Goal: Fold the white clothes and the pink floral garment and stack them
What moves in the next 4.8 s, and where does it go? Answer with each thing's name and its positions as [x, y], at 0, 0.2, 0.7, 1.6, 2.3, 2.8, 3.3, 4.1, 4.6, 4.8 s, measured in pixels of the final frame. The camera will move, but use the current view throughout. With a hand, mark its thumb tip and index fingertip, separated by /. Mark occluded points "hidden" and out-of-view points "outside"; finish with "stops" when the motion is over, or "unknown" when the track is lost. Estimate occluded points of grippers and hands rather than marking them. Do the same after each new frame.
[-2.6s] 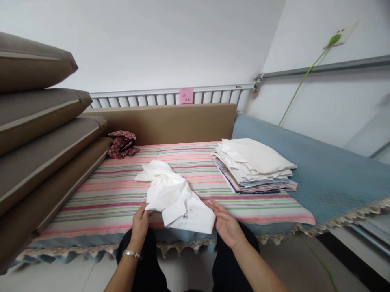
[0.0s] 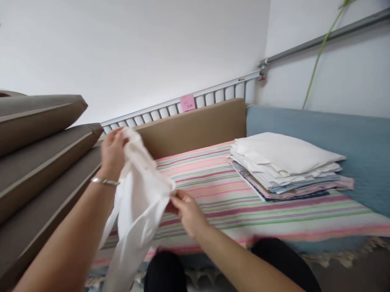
white collared shirt: [139, 203] [181, 195] [181, 197] [182, 210] [184, 214] [180, 215] [180, 205] [183, 207] [193, 197] [199, 194]
left hand: [125, 136]/[122, 130] [174, 162]/[170, 152] [142, 226]/[142, 227] [153, 239]/[148, 234] [134, 252]/[116, 249] unknown
right hand: [170, 198]/[169, 198] [222, 196]/[224, 195] [219, 198]/[216, 194] [244, 229]/[237, 226] [252, 235]/[244, 232] [237, 212]/[234, 215] [218, 193]/[220, 194] [204, 217]/[201, 206] [194, 201]/[191, 199] [194, 201]/[191, 199]

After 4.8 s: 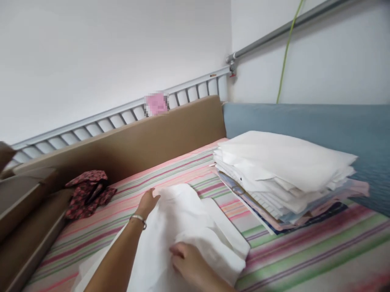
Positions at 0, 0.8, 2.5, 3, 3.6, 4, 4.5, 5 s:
white collared shirt: [180, 235] [168, 273] [159, 283] [162, 281] [164, 280] [166, 280] [163, 273] [178, 258]
left hand: [158, 196]/[153, 189] [156, 269]/[159, 246] [74, 284]/[78, 284] unknown
right hand: [172, 259]/[169, 251] [189, 219]/[187, 222] [178, 238]/[178, 229] unknown

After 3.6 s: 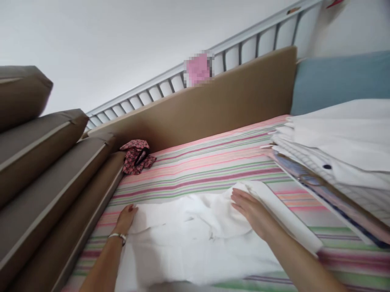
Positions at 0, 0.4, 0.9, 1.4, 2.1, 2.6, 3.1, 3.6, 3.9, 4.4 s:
white collared shirt: [204, 237] [205, 238] [204, 232] [225, 226] [239, 222] [213, 222] [209, 237] [210, 243] [206, 240] [207, 237]
left hand: [137, 206]/[135, 205] [137, 206]/[137, 209] [170, 211]/[168, 199] [213, 201]/[208, 193] [236, 176]/[233, 178] [244, 191]/[246, 189] unknown
right hand: [233, 193]/[231, 187] [229, 195]/[230, 191] [230, 198]/[228, 191] [262, 183]/[253, 179] [260, 181]/[253, 179] [266, 175]/[254, 173] [242, 185]/[238, 177] [215, 222]/[210, 206] [213, 234]/[208, 219] [213, 232]/[208, 224]

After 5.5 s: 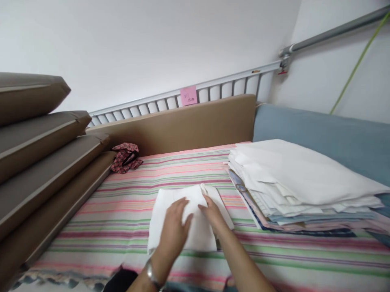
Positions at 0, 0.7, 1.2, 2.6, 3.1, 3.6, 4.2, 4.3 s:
white collared shirt: [190, 217] [192, 211] [191, 217] [202, 223] [190, 201] [181, 230] [181, 227] [180, 226]
left hand: [190, 215]/[189, 202] [179, 228]/[179, 214] [164, 206]/[163, 210] [181, 219]/[191, 218] [161, 211]/[174, 207] [137, 238]/[142, 232] [166, 222]/[171, 217] [166, 222]/[171, 217]
right hand: [200, 203]/[198, 193] [217, 199]/[210, 185] [221, 198]/[220, 187] unknown

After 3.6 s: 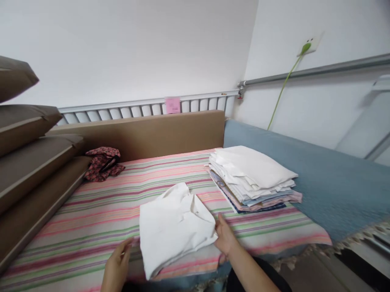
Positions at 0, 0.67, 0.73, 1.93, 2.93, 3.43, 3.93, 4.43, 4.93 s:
white collared shirt: [177, 227] [176, 224] [176, 224] [134, 236] [137, 239] [131, 238] [143, 234] [140, 236] [134, 242]
left hand: [133, 245]/[135, 238] [162, 222]/[165, 217] [162, 222]/[166, 217] [61, 240]/[68, 240] [110, 232]/[112, 222] [94, 235]/[93, 233] [72, 271]/[68, 273] [66, 271]/[62, 277] [66, 251]/[60, 258]
right hand: [214, 210]/[202, 216] [200, 205]/[201, 207] [199, 205]/[200, 207] [197, 207]/[201, 210] [198, 212]/[203, 216] [202, 224]/[205, 218] [202, 221]/[204, 214] [201, 221]/[202, 215] [202, 212]/[206, 207]

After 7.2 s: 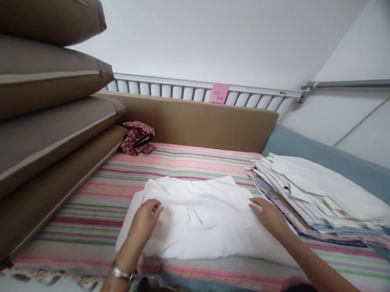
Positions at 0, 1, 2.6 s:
white collared shirt: [198, 221] [187, 220] [206, 211]
left hand: [159, 206]/[159, 207] [135, 199]/[134, 200] [169, 183]/[165, 184]

